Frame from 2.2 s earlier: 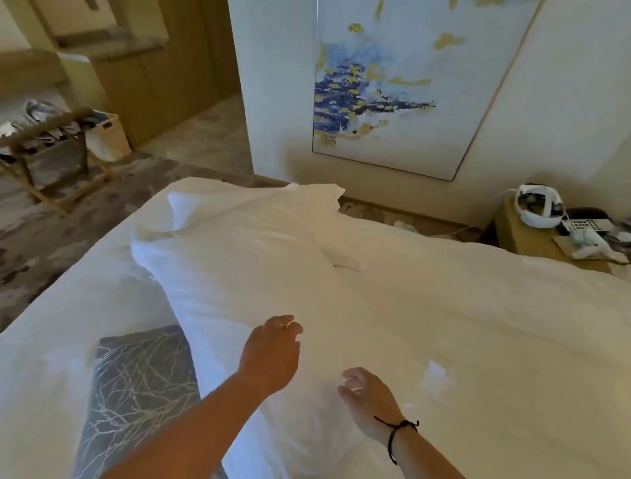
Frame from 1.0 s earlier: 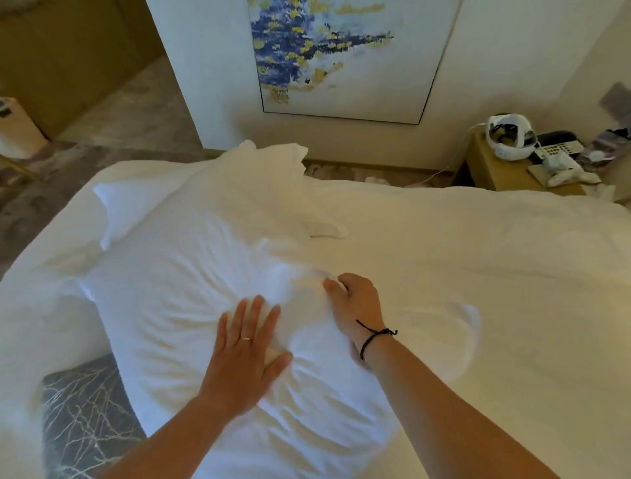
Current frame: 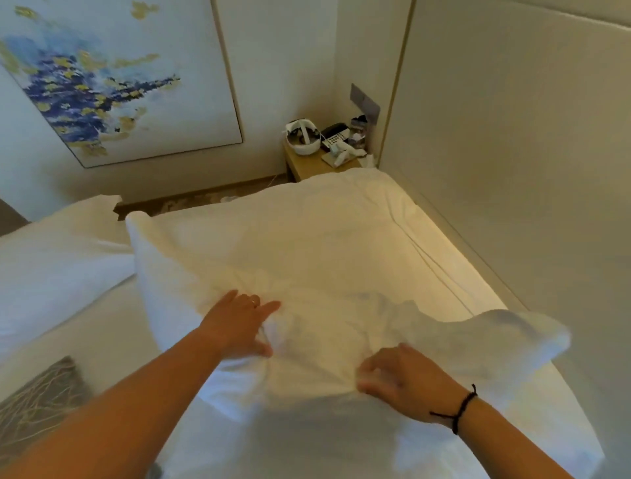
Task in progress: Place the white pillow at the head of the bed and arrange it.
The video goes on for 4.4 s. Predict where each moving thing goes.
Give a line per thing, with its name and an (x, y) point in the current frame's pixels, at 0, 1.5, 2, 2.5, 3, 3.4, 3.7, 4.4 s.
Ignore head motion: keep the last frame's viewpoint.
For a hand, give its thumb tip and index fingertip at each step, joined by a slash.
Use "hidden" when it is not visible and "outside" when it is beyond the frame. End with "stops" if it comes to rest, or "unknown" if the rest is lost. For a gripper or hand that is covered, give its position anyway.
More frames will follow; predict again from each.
large white pillow: (330, 370) (421, 310) (540, 244) (532, 245) (537, 255) (547, 263) (559, 267) (421, 253)
left hand: (274, 351)/(280, 299) (374, 216)/(374, 217) (512, 188)/(487, 165) (534, 269)/(498, 249) (533, 302)/(504, 273) (546, 317)/(521, 284) (548, 325)/(530, 290) (375, 344)/(367, 338)
right hand: (358, 378)/(360, 376) (472, 264)/(476, 286) (568, 204)/(568, 209) (587, 284)/(597, 268) outside outside outside (421, 330)/(420, 327)

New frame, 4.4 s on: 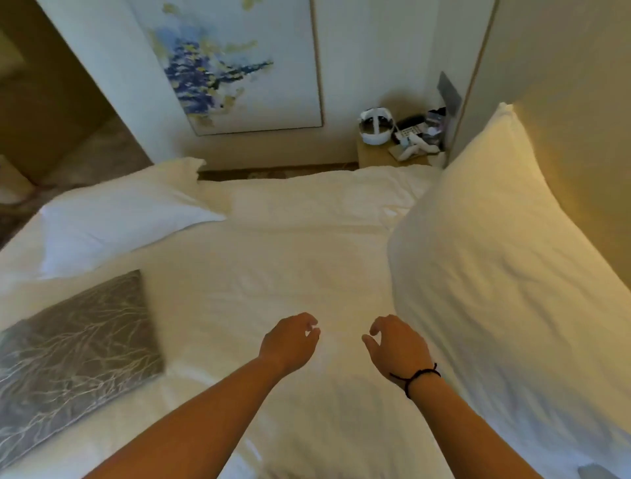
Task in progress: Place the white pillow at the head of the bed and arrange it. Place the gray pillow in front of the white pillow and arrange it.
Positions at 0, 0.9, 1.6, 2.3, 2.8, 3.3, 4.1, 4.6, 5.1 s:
smaller white pillow: (128, 214) (128, 214) (128, 214) (189, 206) (184, 227) (177, 268) (238, 337) (263, 352) (278, 368)
left hand: (318, 328)/(319, 322) (39, 351)/(48, 356) outside (70, 270)/(58, 267) (68, 265)/(68, 269) (56, 253)/(52, 264) (160, 312)/(186, 298) (162, 319)/(185, 302) (199, 310)/(208, 316)
right hand: (364, 331)/(370, 329) (98, 331)/(101, 330) (51, 286)/(59, 284) (81, 276)/(91, 269) (78, 252)/(82, 266) (92, 238)/(110, 244) (159, 382)/(187, 347) (179, 357)/(187, 367) (206, 373)/(209, 393)

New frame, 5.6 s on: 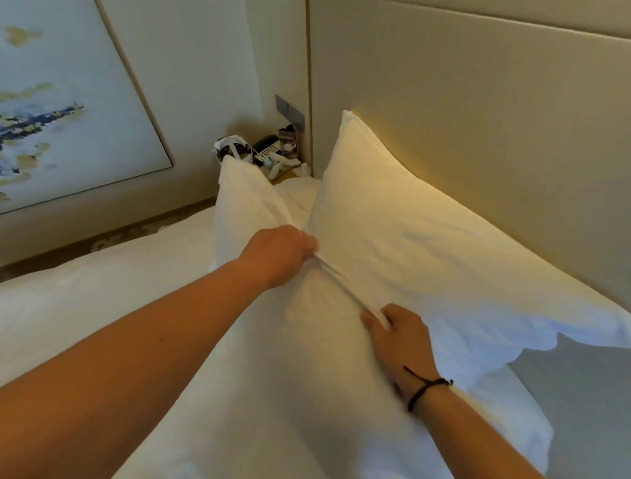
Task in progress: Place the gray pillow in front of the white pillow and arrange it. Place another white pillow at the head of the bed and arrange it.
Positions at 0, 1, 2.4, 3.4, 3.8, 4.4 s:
smaller white pillow: (315, 351) (350, 296) (350, 296) (350, 296) (350, 296) (342, 283)
gray branch-patterned pillow: outside outside outside (276, 335) (277, 343) (271, 339)
left hand: (312, 251)/(317, 246) (216, 414)/(218, 402) outside (309, 392)/(277, 353) (338, 384)/(322, 346) (399, 395)/(380, 366)
right hand: (366, 310)/(382, 334) (238, 391)/(244, 365) outside (327, 345)/(348, 352) (354, 378)/(380, 392) (457, 417)/(465, 393)

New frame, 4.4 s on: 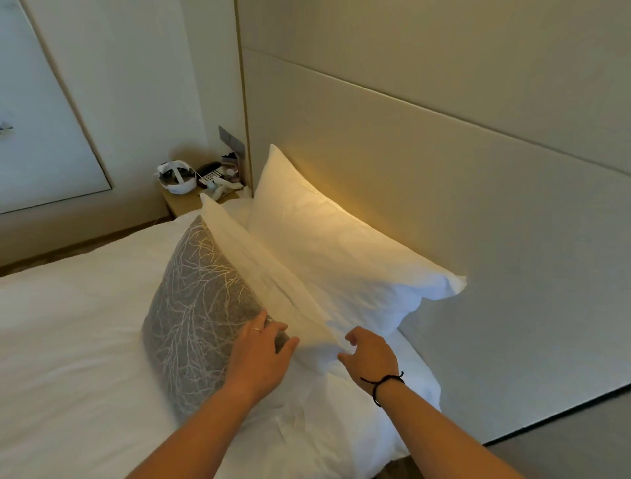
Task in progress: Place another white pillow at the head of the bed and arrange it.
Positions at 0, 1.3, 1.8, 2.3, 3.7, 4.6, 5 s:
large white pillow: (335, 252) (347, 241) (339, 236) (343, 239) (339, 243) (331, 238) (343, 239)
smaller white pillow: (276, 286) (271, 274) stops
gray branch-patterned pillow: (202, 316) (268, 237) stops
left hand: (295, 337)/(285, 323) (342, 246)/(340, 242) (361, 237)/(362, 232) (357, 225)/(374, 216) (334, 209)/(341, 210) (307, 178)/(308, 176) (359, 205)/(360, 213)
right hand: (338, 352)/(346, 337) (397, 258)/(407, 254) (403, 251)/(415, 256) (401, 238)/(388, 233) (380, 236)/(389, 238) (361, 213)/(369, 220) (384, 213)/(382, 217)

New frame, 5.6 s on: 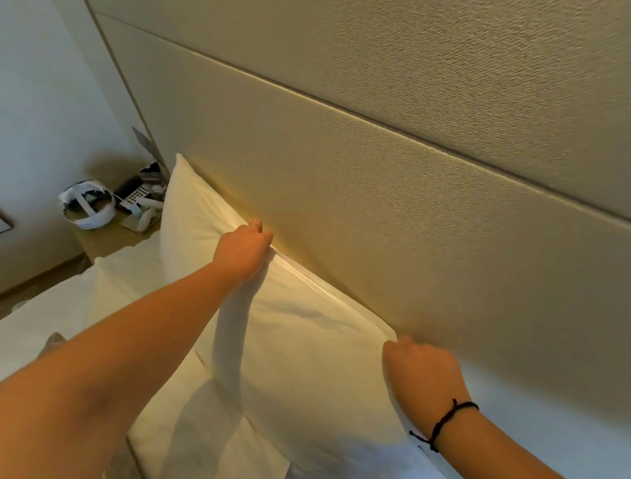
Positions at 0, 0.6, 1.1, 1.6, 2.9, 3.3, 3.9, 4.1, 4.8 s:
large white pillow: (286, 351) (281, 342) (285, 310) stops
smaller white pillow: (182, 415) (182, 415) (177, 417) (170, 431) (169, 430) (152, 389) (163, 386) (151, 405) (151, 405)
gray branch-patterned pillow: (118, 464) (118, 464) (118, 464) (118, 464) (118, 464) (118, 464) (118, 464) (118, 464) outside
left hand: (264, 248)/(262, 246) (262, 249)/(242, 232) (150, 362)/(175, 346) (141, 361)/(146, 361) (161, 349)/(160, 346) (126, 301)/(128, 293) (140, 313)/(130, 287) (74, 325)/(70, 307) outside
right hand: (412, 360)/(399, 370) (303, 338)/(328, 303) (191, 463)/(231, 430) (195, 472)/outside (169, 436)/(181, 407) (155, 391)/(161, 361) (167, 402)/(175, 367) (73, 469)/(96, 408) outside/(44, 478)

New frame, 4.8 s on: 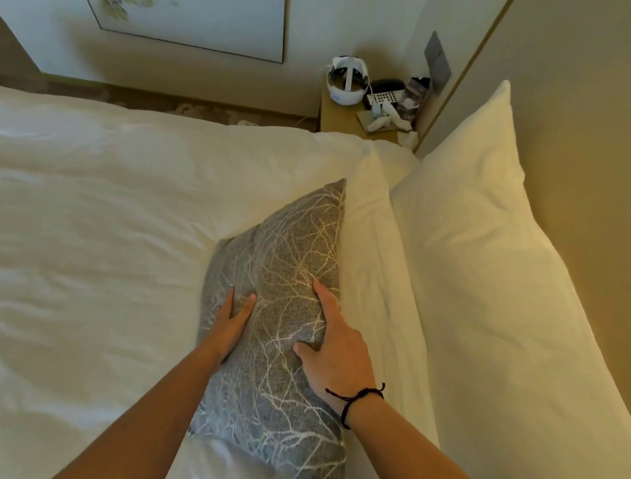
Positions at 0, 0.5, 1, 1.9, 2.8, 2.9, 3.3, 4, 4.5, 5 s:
smaller white pillow: (380, 306) (380, 306) (431, 377) (455, 443) hidden hidden hidden hidden hidden hidden
gray branch-patterned pillow: (281, 321) (327, 315) (332, 318) (340, 359) hidden hidden hidden hidden hidden hidden
left hand: (254, 294)/(235, 282) (311, 280)/(291, 279) (401, 367)/(352, 301) (451, 456)/(383, 375) unknown
right hand: (292, 340)/(315, 278) (348, 322)/(362, 272) outside/(476, 445) outside unknown

